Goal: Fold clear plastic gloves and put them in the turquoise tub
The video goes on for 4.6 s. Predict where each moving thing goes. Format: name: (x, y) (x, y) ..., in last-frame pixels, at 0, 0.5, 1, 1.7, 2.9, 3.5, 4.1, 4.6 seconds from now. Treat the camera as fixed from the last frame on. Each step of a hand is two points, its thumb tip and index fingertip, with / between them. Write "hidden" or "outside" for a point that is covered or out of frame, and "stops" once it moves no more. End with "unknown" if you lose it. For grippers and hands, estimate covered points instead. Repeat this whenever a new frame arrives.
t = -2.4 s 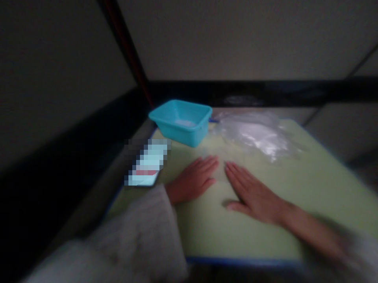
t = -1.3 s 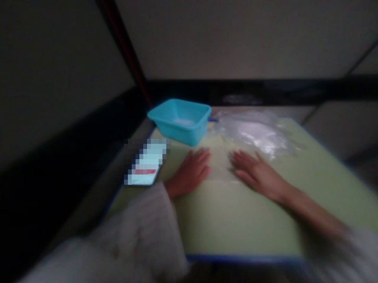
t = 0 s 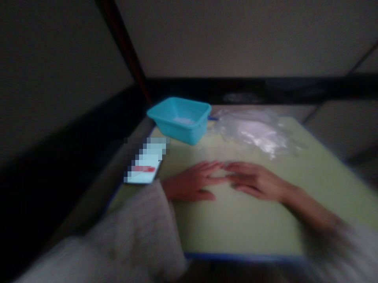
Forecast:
clear plastic glove: (221, 160) (220, 160) (221, 160) (222, 163) (223, 165) (223, 161) (230, 168) (228, 185)
left hand: (217, 201)/(231, 180) (217, 200)/(227, 186) (214, 197)/(217, 191) (207, 186)/(207, 183) (205, 186)/(210, 177) (205, 177)/(210, 175) (209, 169)/(207, 176) (207, 166)/(204, 172)
right hand: (238, 191)/(226, 182) (239, 196)/(230, 190) (241, 193)/(235, 193) (248, 190)/(242, 185) (243, 182)/(242, 184) (246, 171)/(240, 172) (251, 156)/(252, 163) (245, 157)/(248, 165)

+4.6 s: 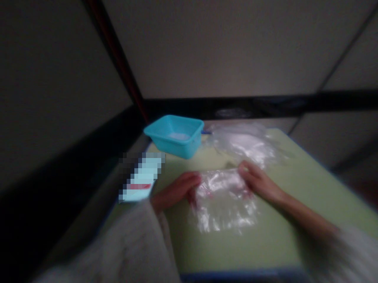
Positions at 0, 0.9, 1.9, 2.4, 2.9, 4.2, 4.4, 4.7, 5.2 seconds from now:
clear plastic glove: (223, 198) (220, 194) (219, 195) (219, 194) (218, 194) (216, 196) stops
left hand: (202, 180)/(199, 186) (197, 171)/(194, 177) (210, 189)/(213, 172) (204, 181)/(208, 166) (197, 175)/(198, 162) (198, 173)/(205, 172) (200, 177)/(206, 172) (202, 179)/(206, 175) (197, 173)/(201, 176)
right hand: (237, 168)/(241, 176) (235, 169)/(241, 178) (221, 191)/(216, 177) (228, 186)/(224, 175) (238, 178)/(235, 174) (241, 181)/(245, 185) (243, 185)/(246, 188) (241, 196)/(242, 202) (232, 207)/(218, 170)

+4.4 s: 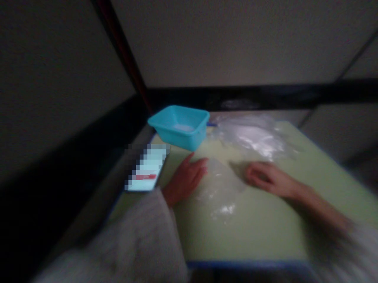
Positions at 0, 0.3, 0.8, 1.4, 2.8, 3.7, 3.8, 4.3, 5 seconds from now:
clear plastic glove: (220, 188) (220, 189) (219, 187) (224, 181) (225, 180) (225, 178) (225, 177) (223, 179) (218, 177)
left hand: (205, 169)/(211, 165) (207, 171)/(211, 168) (202, 164)/(206, 168) (201, 163)/(205, 163) (214, 179)/(218, 159) (202, 166)/(204, 152) (204, 167)/(207, 154) (217, 183)/(223, 167) (206, 170)/(207, 154)
right hand: (249, 178)/(251, 182) (247, 189)/(248, 195) (237, 199)/(223, 163) (246, 194)/(233, 159) (238, 178)/(232, 166) (249, 160)/(247, 152) (248, 160)/(246, 153) (239, 173)/(234, 154) (237, 174)/(232, 154)

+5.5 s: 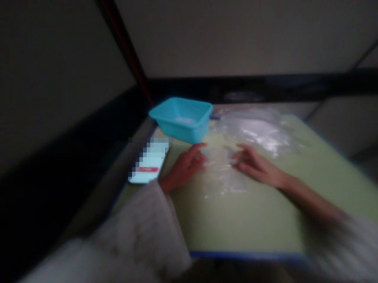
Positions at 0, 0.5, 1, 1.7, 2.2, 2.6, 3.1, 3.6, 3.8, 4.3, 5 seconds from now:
left hand: (205, 159)/(207, 147) (211, 164)/(213, 151) (200, 158)/(204, 149) (204, 159)/(206, 152) (202, 161)/(206, 154) (203, 162)/(206, 154) (203, 161)/(207, 158) stops
right hand: (241, 167)/(236, 147) (245, 166)/(239, 147) (246, 165)/(239, 147) (246, 162)/(242, 150) (246, 162)/(241, 151) (246, 162)/(241, 151) (246, 163)/(241, 151) (255, 194)/(254, 197) (254, 193)/(257, 197) (252, 186)/(254, 193) (252, 186)/(253, 191)

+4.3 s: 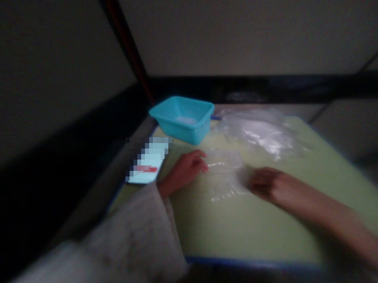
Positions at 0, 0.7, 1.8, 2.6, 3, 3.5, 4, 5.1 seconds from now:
clear plastic glove: (226, 174) (225, 173) (225, 173) (222, 160) (221, 159) (221, 159) (224, 159) (220, 159)
left hand: (203, 163)/(207, 160) (204, 163)/(207, 160) (203, 162)/(207, 160) (198, 160)/(202, 157) (197, 159)/(199, 153) (199, 160)/(201, 155) (204, 167)/(203, 152) (205, 166)/(204, 151)
right hand: (253, 190)/(255, 197) (253, 190)/(254, 195) (251, 181)/(241, 179) (245, 161)/(246, 163) (243, 157)/(246, 151) (244, 156)/(246, 152) (246, 157)/(246, 154) (237, 166)/(231, 155)

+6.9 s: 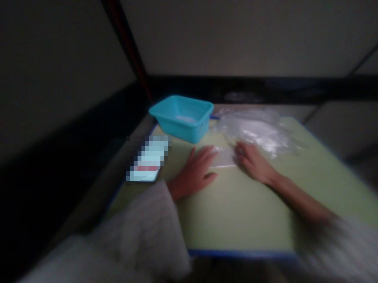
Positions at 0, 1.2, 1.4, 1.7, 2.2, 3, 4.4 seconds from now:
clear plastic glove: (221, 156) (217, 163) (217, 164) (217, 164) (218, 163) stops
left hand: (214, 175)/(220, 155) (224, 196)/(232, 171) (225, 202)/(233, 174) (226, 204)/(235, 174) unknown
right hand: (239, 158)/(234, 148) (248, 188)/(237, 184) (246, 188)/(237, 185) (246, 188)/(238, 187) (246, 188)/(240, 189) (245, 186)/(243, 190) (245, 188)/(250, 194)

